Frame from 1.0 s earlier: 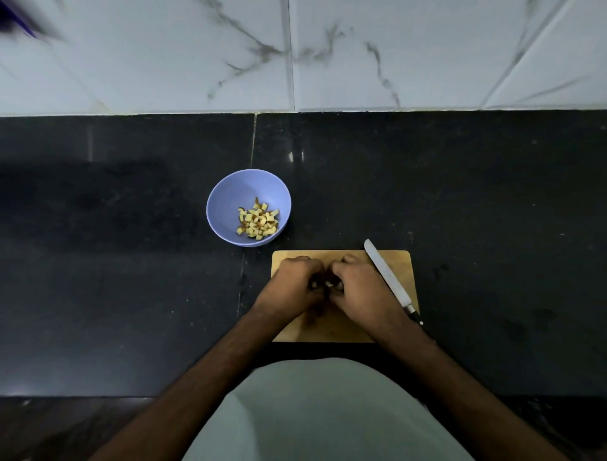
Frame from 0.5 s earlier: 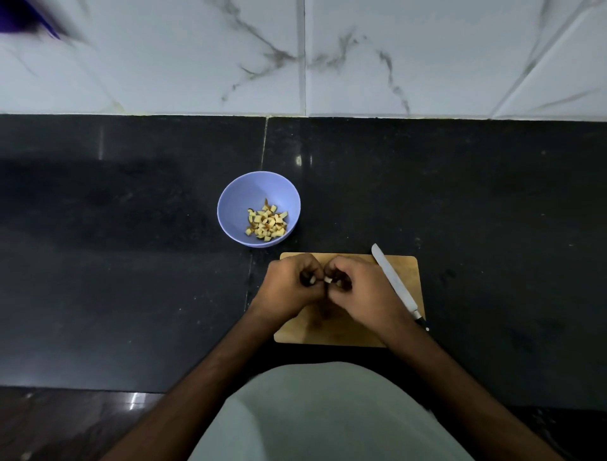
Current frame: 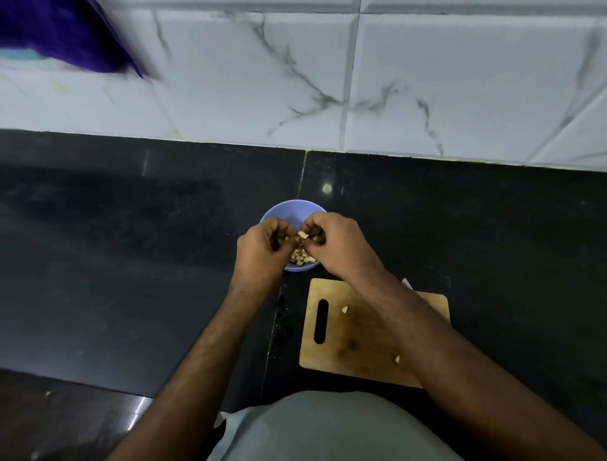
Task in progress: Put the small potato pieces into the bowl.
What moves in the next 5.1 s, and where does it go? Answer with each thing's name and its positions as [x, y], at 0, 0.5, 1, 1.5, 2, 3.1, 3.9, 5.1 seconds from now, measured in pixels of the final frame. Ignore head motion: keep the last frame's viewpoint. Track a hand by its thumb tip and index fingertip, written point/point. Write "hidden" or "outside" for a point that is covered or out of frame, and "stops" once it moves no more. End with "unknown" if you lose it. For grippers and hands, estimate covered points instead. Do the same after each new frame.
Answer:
kitchen knife with black handle: [431, 324] [431, 324] [431, 324] [431, 324] [431, 324] hidden [437, 332] [374, 330]
handful of small potato pieces: [301, 236] [309, 249] hidden hidden hidden hidden hidden hidden
single small potato piece: [345, 309] [345, 309] [367, 333] [388, 357] hidden hidden hidden hidden
left hand: [292, 242]/[295, 238] [295, 248]/[301, 237] [333, 302]/[336, 294] [387, 351]/[394, 330] [391, 341]/[394, 338] [322, 267]/[325, 258] [388, 337]/[396, 315] [302, 284]/[294, 252]
right hand: [309, 244]/[304, 232] [324, 239]/[315, 229] [355, 301]/[346, 295] [414, 349]/[404, 337] [413, 351]/[405, 342] [357, 257]/[349, 248] [440, 363]/[438, 342] [324, 280]/[313, 249]

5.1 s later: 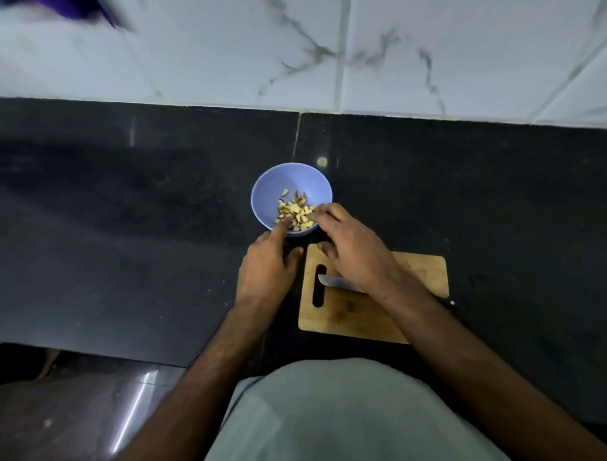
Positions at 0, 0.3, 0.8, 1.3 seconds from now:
blue bowl: [291, 199] [294, 199] [375, 207] [381, 211]
left hand: [299, 249]/[290, 216] [299, 253]/[289, 223] [353, 256]/[360, 223] [363, 240]/[355, 212]
right hand: [321, 244]/[309, 212] [314, 242]/[304, 220] [382, 253]/[377, 228] [386, 240]/[386, 214]

